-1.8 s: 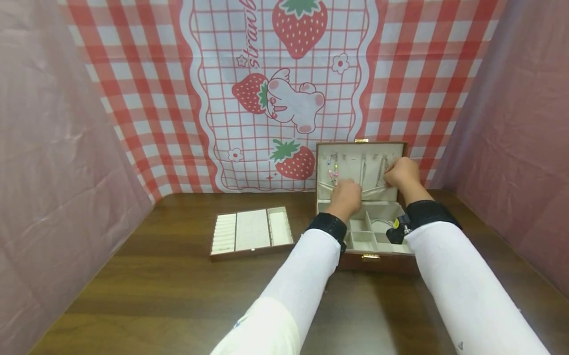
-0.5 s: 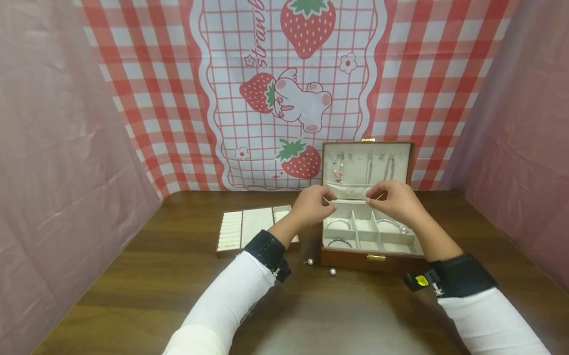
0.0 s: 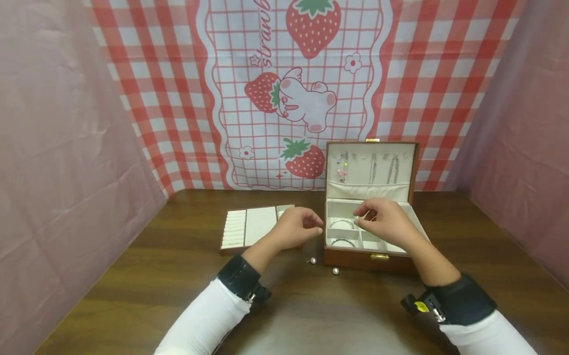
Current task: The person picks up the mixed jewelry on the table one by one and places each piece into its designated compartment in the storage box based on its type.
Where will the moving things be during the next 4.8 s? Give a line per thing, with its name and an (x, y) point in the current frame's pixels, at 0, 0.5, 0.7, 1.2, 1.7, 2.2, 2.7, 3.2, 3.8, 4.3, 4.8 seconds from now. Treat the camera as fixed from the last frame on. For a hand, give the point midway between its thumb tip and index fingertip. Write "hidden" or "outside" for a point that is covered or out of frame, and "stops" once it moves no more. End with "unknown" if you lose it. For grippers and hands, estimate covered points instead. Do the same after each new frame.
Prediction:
pearl stud earring: (313, 260) (313, 260) (313, 260) (313, 260) (315, 261) (316, 263) hidden hidden hidden hidden (239, 233)
left hand: (326, 227) (315, 233) (317, 239) (322, 253) (322, 261) (321, 265) (319, 259) (306, 242) (270, 233) (241, 227) (246, 231)
right hand: (359, 219) (349, 232) (348, 235) (342, 245) (341, 246) (341, 246) (341, 246) (331, 244) (300, 245) (298, 240) (306, 238)

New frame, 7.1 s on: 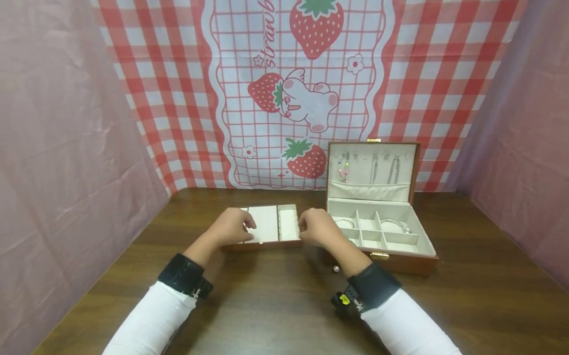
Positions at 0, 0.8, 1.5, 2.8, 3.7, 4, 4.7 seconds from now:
pearl stud earring: (336, 268) (336, 268) hidden hidden (251, 231) stops
left hand: (260, 233) (321, 257) (339, 270) (292, 247) (259, 230) stops
right hand: (309, 233) (341, 230) (352, 228) (307, 232) (304, 238) stops

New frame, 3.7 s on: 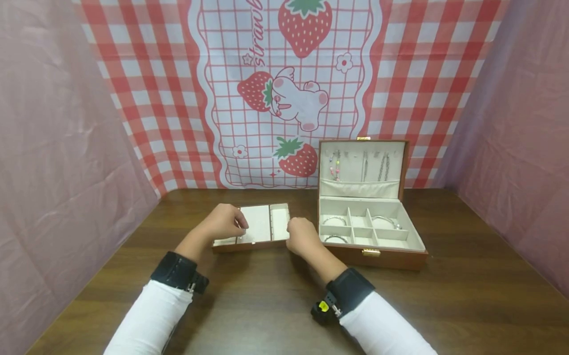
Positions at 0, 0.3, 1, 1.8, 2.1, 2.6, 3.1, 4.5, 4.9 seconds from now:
pearl stud earring: (241, 237) (241, 237) (241, 237) (241, 237) (241, 237) (241, 237) (241, 237) (263, 208) (289, 210)
pearl stud earring: (243, 231) (243, 230) (242, 232) (242, 232) (241, 233) (241, 233) (241, 233) (263, 201) (288, 204)
cream-lined jewelry tray: (253, 226) (254, 226) (255, 226) (255, 226) (254, 226) (253, 226) (253, 225) (278, 191) (304, 193)
left hand: (251, 230) (251, 228) (248, 231) (246, 229) (235, 223) (224, 225) (224, 227) (239, 190) (262, 193)
right hand: (296, 237) (301, 239) (299, 239) (299, 237) (301, 227) (298, 226) (296, 227) (333, 199) (357, 197)

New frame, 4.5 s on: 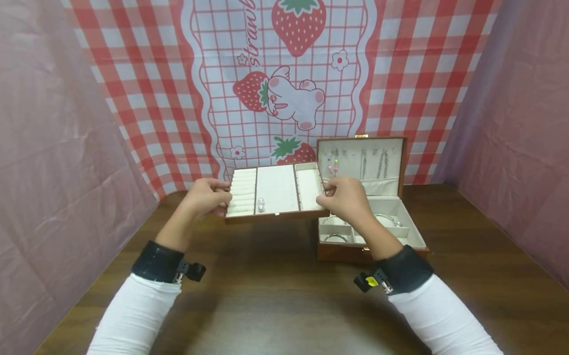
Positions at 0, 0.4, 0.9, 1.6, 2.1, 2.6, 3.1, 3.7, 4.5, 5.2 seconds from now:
pearl stud earring: (260, 209) (287, 210) (314, 213) (350, 222) (361, 231) (357, 228) (356, 232) stops
pearl stud earring: (260, 202) (286, 204) (312, 206) (349, 215) (359, 225) (355, 222) (354, 226) stops
cream-lined jewelry tray: (276, 191) (302, 193) (328, 196) (365, 208) (372, 217) (369, 217) (367, 222) (365, 223) stops
left hand: (236, 191) (259, 194) (283, 195) (317, 205) (328, 212) (328, 212) (328, 217) (327, 222) (322, 155) (322, 144)
right hand: (331, 198) (356, 195) (381, 199) (415, 212) (421, 225) (417, 225) (417, 229) (414, 226) (410, 146) (413, 143)

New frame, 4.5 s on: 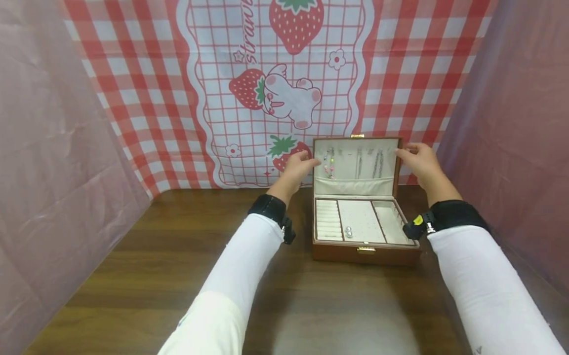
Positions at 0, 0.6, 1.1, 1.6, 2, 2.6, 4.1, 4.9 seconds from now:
brown leather jewelry box: (362, 211) (362, 211) (364, 215) (366, 221) (367, 225) stops
left hand: (318, 155) (318, 143) (320, 160) (321, 182) (321, 196) (321, 220) (361, 235) (359, 237)
right hand: (405, 147) (408, 143) (420, 161) (426, 184) (428, 199) (425, 225) (379, 238) (376, 237)

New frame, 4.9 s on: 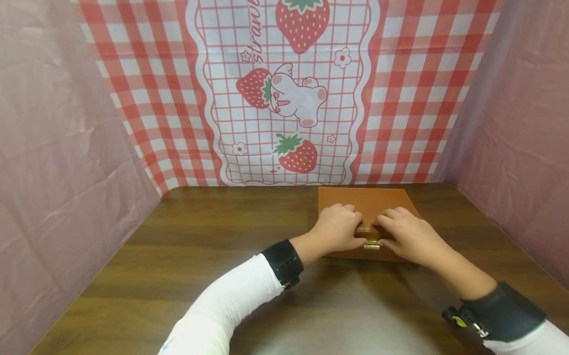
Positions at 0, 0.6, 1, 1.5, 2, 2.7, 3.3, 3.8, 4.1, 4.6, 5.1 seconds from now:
brown leather jewelry box: (370, 225) (370, 224) (370, 224) (371, 224) (372, 225) (359, 224) (321, 227) (304, 229) stops
left hand: (364, 234) (363, 237) (364, 238) (334, 195) (330, 209) (326, 213) (290, 216) (274, 220) stops
right hand: (381, 234) (382, 239) (381, 240) (412, 195) (409, 207) (399, 205) (363, 208) (345, 210) stops

